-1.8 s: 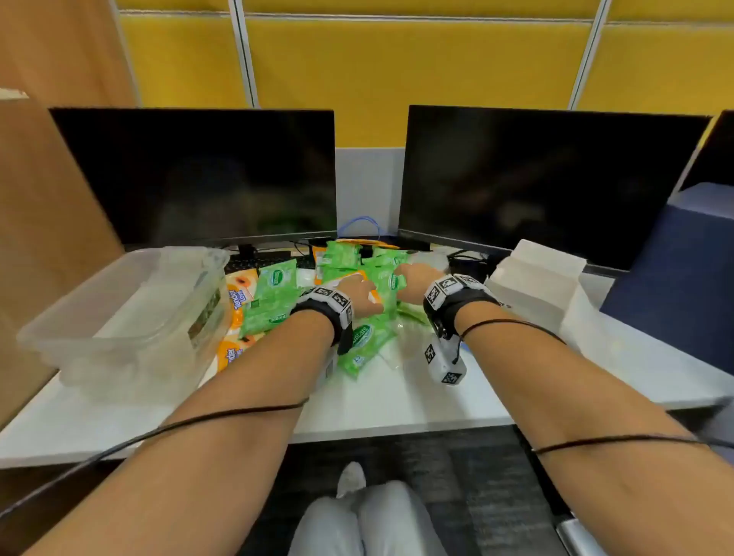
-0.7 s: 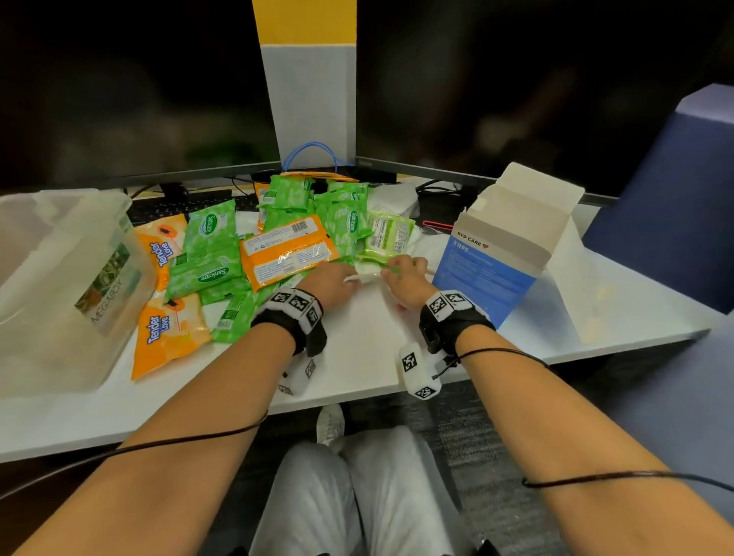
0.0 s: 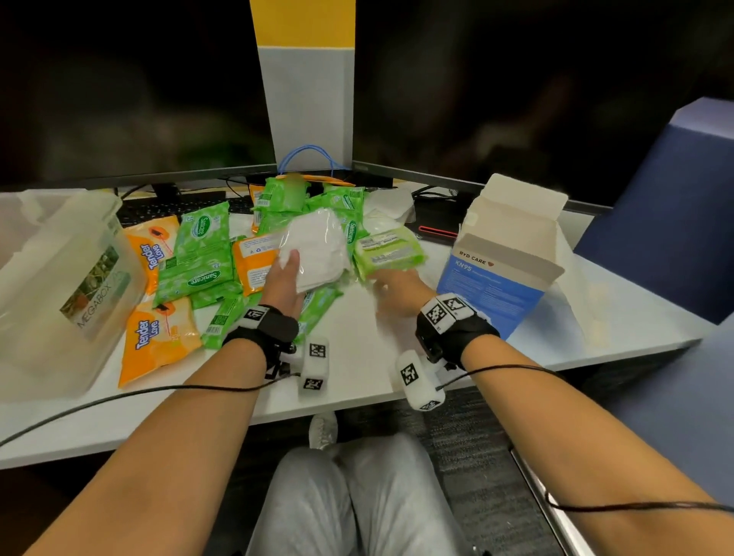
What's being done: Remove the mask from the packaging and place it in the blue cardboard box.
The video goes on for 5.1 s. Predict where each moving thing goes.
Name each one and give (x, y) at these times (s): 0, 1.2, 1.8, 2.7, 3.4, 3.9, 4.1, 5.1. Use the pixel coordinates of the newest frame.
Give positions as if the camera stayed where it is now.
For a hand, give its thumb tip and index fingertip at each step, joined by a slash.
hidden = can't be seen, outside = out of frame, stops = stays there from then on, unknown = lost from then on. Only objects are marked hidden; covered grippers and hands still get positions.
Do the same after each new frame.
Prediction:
blue KN95 cardboard box: (500, 266) (500, 266) (500, 266) (500, 266) (455, 284) (449, 298) (450, 294) (461, 287)
wrapped white mask: (313, 248) (401, 145) (408, 195) (378, 191) (318, 225) (405, 175) (408, 185) (414, 138)
wrapped white mask: hidden (515, 140) (457, 219) (485, 217) (531, 131) (439, 225) (440, 239) hidden
left hand: (297, 249)/(300, 252) (372, 143)/(368, 117) (445, 245)/(403, 212) (405, 227)/(376, 195) (378, 244)/(334, 227) (413, 208)/(400, 187) (413, 205)/(393, 208) (383, 165)/(387, 147)
right hand: (381, 299)/(371, 276) (539, 143)/(549, 120) (458, 235)/(457, 221) (508, 201)/(497, 203) (559, 127)/(570, 98) (451, 225)/(451, 203) (481, 229)/(468, 211) (424, 234)/(412, 256)

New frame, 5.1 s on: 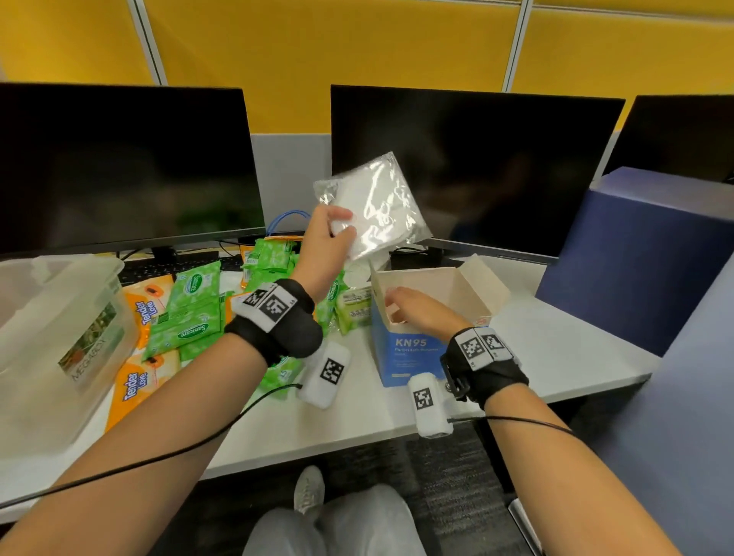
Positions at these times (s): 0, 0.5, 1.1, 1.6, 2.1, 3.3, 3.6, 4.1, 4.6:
blue KN95 cardboard box: (422, 330) (412, 339) (423, 337) (415, 333) (404, 330) (389, 326) stops
wrapped white mask: (374, 209) (411, 242) (415, 295) hidden hidden hidden hidden hidden hidden
orange wipes packet: (266, 311) (266, 311) (266, 311) (266, 311) (266, 311) (258, 304) (265, 304) (248, 291) (249, 324)
left hand: (350, 230)/(352, 216) (384, 273)/(378, 250) (387, 296)/(375, 270) (385, 292)/(369, 272) (315, 334)/(310, 328) (330, 330)/(321, 314) (322, 327)/(323, 319) (305, 269)/(302, 269) (267, 174)/(270, 184)
right hand: (389, 285)/(381, 304) (424, 256)/(415, 253) (433, 283)/(436, 273) (389, 308)/(391, 316) (348, 293)/(362, 320) (338, 296)/(353, 311) (340, 297)/(352, 310) (336, 290)/(355, 310) (358, 268)/(375, 252)

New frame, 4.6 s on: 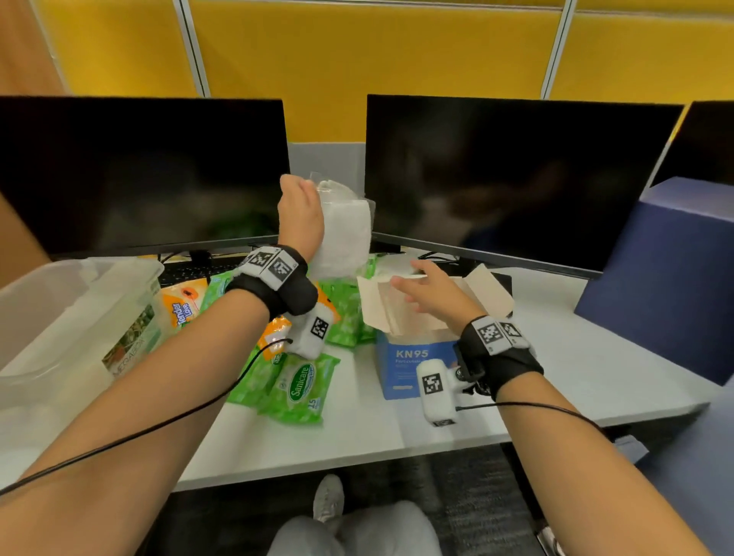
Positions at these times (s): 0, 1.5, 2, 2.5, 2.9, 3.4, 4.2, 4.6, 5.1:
blue KN95 cardboard box: (424, 338) (425, 346) (425, 346) (425, 346) (425, 346) (425, 346) (406, 350) (416, 343) (449, 336)
wrapped white mask: (341, 232) (321, 234) (333, 236) (334, 244) (375, 249) (393, 289) hidden hidden hidden
wrapped white mask: hidden (455, 260) (441, 288) hidden hidden hidden hidden hidden hidden
orange wipes packet: (281, 330) (281, 330) (281, 330) (281, 330) (281, 330) (281, 330) (281, 330) (281, 330) (315, 338)
left hand: (304, 182)/(307, 192) (277, 240)/(282, 241) (284, 244)/(295, 236) (290, 246)/(296, 244) (319, 260)/(321, 260) (416, 321)/(359, 260) (368, 294)/(352, 286) (367, 291)/(376, 304) (325, 298)/(319, 292)
right hand: (391, 277)/(408, 261) (466, 255)/(487, 218) (453, 279)/(478, 197) (419, 306)/(421, 303) (430, 241)/(387, 275) (404, 284)/(399, 279) (418, 329)/(423, 318) (379, 306)/(393, 322) (363, 279)/(380, 254)

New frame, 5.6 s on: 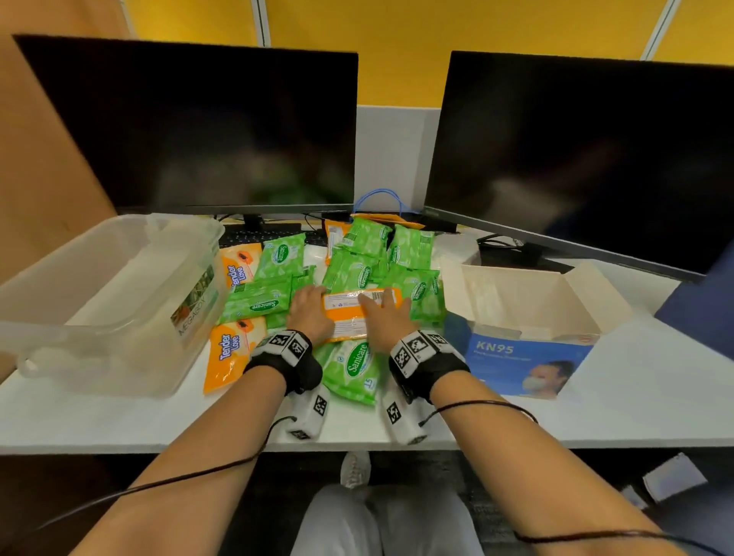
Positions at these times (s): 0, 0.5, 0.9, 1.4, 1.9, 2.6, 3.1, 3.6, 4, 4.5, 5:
wrapped white mask: hidden hidden hidden (331, 283) (331, 283) (327, 279) (329, 253) (349, 226) (422, 228) (471, 222) (443, 209)
wrapped white mask: hidden hidden hidden hidden hidden hidden hidden hidden hidden (564, 190) (505, 294)
orange wipes packet: (358, 313) (359, 215) (411, 254) stops
green wipes packet: (350, 272) (350, 272) (351, 279) (384, 203) (417, 218) stops
left hand: (325, 321)/(323, 289) (329, 301)/(324, 287) (329, 313)/(321, 292) (330, 313)/(323, 295) (327, 307)/(326, 297) (343, 313)/(332, 302) (337, 305)/(331, 301) (329, 230)/(325, 220) (414, 240)/(400, 194) (453, 239)/(449, 203) (424, 215)/(407, 204)
right hand: (378, 339)/(361, 296) (383, 238)/(374, 240) (346, 297)/(351, 299) (369, 217)/(364, 231) (345, 316)/(347, 292) (351, 310)/(351, 281) (347, 257)/(349, 256) (385, 228)/(378, 226) (435, 227)/(472, 143) (582, 199)/(600, 189) (518, 306)/(524, 299)

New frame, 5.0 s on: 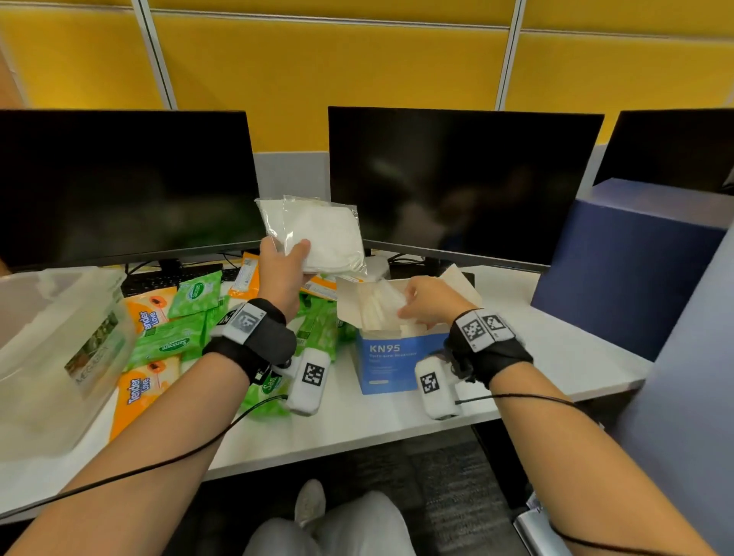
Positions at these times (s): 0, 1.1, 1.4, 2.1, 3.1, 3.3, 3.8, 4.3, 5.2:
blue KN95 cardboard box: (404, 338) (404, 338) (404, 338) (404, 338) (404, 338) (381, 351) (386, 350) (382, 348) (405, 337)
wrapped white mask: (315, 235) (310, 227) (293, 229) (321, 238) (360, 249) (376, 247) (395, 305) hidden hidden
wrapped white mask: hidden (394, 234) (418, 261) (403, 303) hidden hidden hidden hidden hidden
left hand: (305, 242)/(292, 234) (308, 257)/(302, 246) (295, 259)/(287, 245) (318, 275)/(310, 256) (361, 290)/(342, 275) (384, 313)/(347, 280) (368, 313)/(355, 281) (347, 299)/(356, 284) (284, 294)/(287, 285)
right hand: (397, 309)/(404, 303) (406, 252)/(412, 239) (425, 232)/(429, 210) (409, 292)/(407, 278) (380, 272)/(378, 274) (398, 256)/(397, 248) (408, 296)/(407, 286) (350, 300)/(366, 314) (280, 275)/(279, 252)

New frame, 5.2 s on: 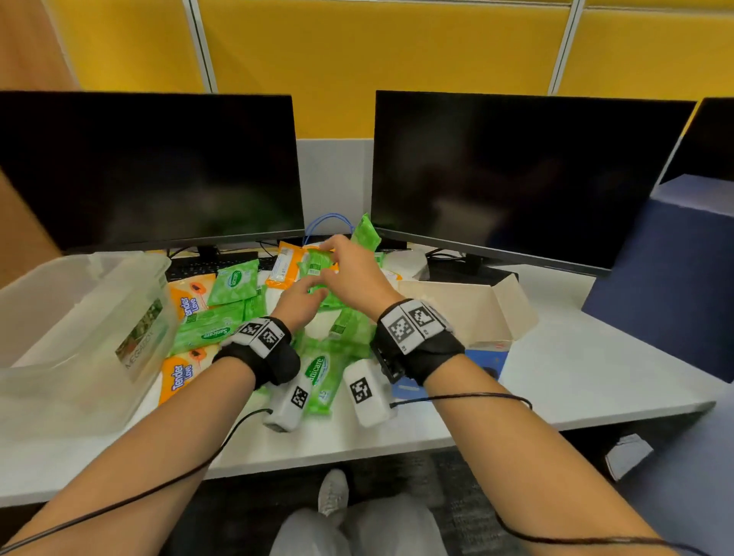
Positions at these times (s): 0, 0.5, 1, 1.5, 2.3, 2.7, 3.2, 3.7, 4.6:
wrapped white mask: (287, 307) (287, 307) (282, 300) (226, 274) (218, 284) (227, 253) (261, 164) (375, 212) (402, 248)
wrapped white mask: hidden hidden hidden (274, 302) (274, 299) (281, 281) (313, 243) (484, 247) (456, 296)
left hand: (325, 288)/(326, 278) (263, 309)/(262, 297) (281, 322)/(267, 290) (227, 288)/(225, 287) (220, 299)/(214, 298) (220, 265)/(231, 265) (258, 195)/(261, 193) (378, 234)/(365, 213) (407, 262)/(395, 256)
right hand: (325, 269)/(323, 244) (292, 314)/(304, 317) (280, 291)/(284, 293) (265, 285)/(279, 290) (276, 290)/(279, 289) (291, 239)/(287, 248) (314, 246)/(329, 207) (493, 223)/(498, 199) (478, 230)/(497, 238)

